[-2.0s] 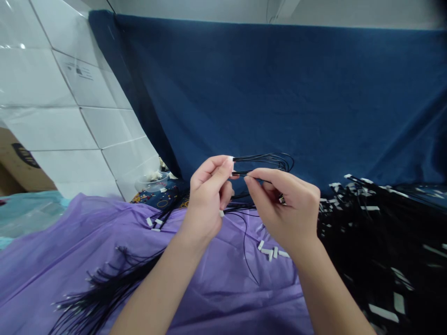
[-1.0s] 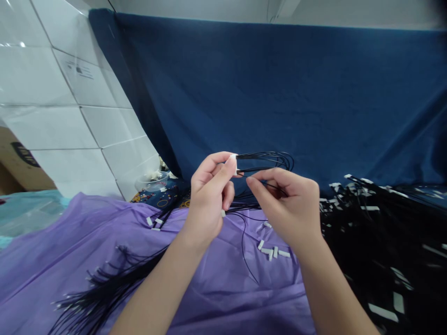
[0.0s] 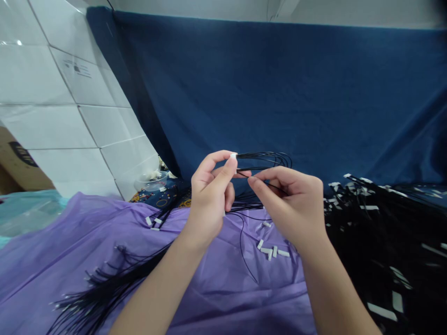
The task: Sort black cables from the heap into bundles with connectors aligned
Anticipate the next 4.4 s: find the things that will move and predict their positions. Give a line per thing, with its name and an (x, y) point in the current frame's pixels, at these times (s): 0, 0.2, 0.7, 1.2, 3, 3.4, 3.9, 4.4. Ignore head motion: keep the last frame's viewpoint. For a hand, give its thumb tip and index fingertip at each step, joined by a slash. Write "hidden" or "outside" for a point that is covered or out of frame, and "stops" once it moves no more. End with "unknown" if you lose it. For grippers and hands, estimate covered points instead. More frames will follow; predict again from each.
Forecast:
looped black cable with two white connectors: (269, 163) (269, 163) (269, 164) (269, 164) (258, 171) (260, 172) (260, 172) (249, 167)
left hand: (236, 157)/(235, 158) (237, 158)/(237, 158) (237, 158)/(237, 159) (237, 157)/(238, 158) (232, 155)/(230, 158) (235, 157)/(231, 158) (236, 158)/(232, 158) (219, 149)/(217, 152)
right hand: (255, 183)/(252, 186) (257, 181)/(254, 186) (256, 180)/(253, 185) (256, 180)/(253, 184) (306, 179)/(296, 225) (321, 168)/(293, 219) (322, 169)/(299, 220) (270, 170)/(281, 204)

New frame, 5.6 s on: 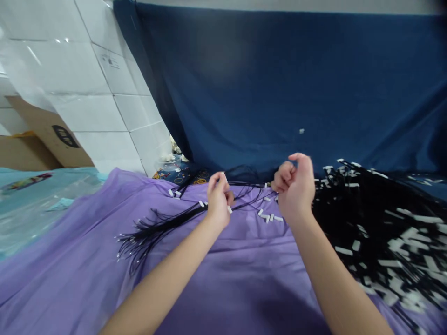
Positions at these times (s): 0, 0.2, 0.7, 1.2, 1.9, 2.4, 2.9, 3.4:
looped black cable with two white connectors: (246, 187) (249, 223) (243, 226) stops
left hand: (227, 173)/(224, 180) (233, 204)/(226, 215) (231, 213)/(228, 225) (229, 216)/(229, 224) (230, 214)/(230, 222) stops
right hand: (304, 156)/(293, 164) (264, 190)/(263, 193) (249, 224)/(248, 225) (249, 229)/(248, 227) (249, 224)/(249, 228) (247, 227)/(247, 231) (246, 228)/(246, 233) (248, 225)/(248, 229)

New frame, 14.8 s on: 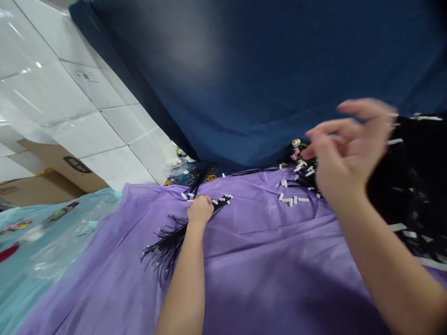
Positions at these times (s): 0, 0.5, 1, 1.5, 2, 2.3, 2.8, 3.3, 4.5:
black cable with white connector and loose ends: (187, 228) (185, 216) (226, 223) (245, 207) (247, 199) (249, 195) (240, 188) (270, 201) (281, 193)
left hand: (211, 202)/(212, 204) (204, 187)/(202, 185) (256, 206)/(261, 202) (250, 204)/(253, 203) (241, 201)/(242, 203) (240, 200)/(242, 199) (238, 190)/(244, 199) (261, 207)/(265, 208) (257, 205)/(259, 206)
right hand: (301, 149)/(314, 127) (274, 199)/(267, 190) (264, 205)/(260, 190) (270, 199)/(265, 188) (288, 179)/(291, 173) (289, 173)/(294, 174) (273, 186)/(270, 183) (278, 180)/(263, 191) (295, 170)/(279, 185)

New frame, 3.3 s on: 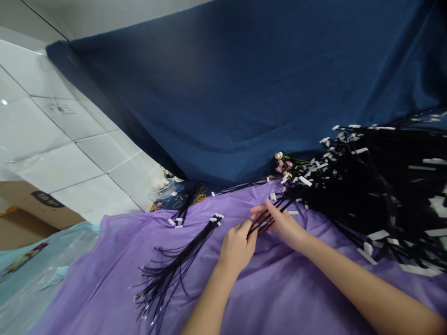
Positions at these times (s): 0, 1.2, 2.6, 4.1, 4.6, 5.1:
black cable with white connector and loose ends: (261, 221) (270, 212) (282, 207) (278, 258) (268, 279) (272, 291)
right hand: (265, 199)/(252, 212) (279, 188)/(268, 203) (283, 188)/(270, 202) (261, 221)/(262, 254) (266, 218)/(271, 226) (277, 216)/(275, 217)

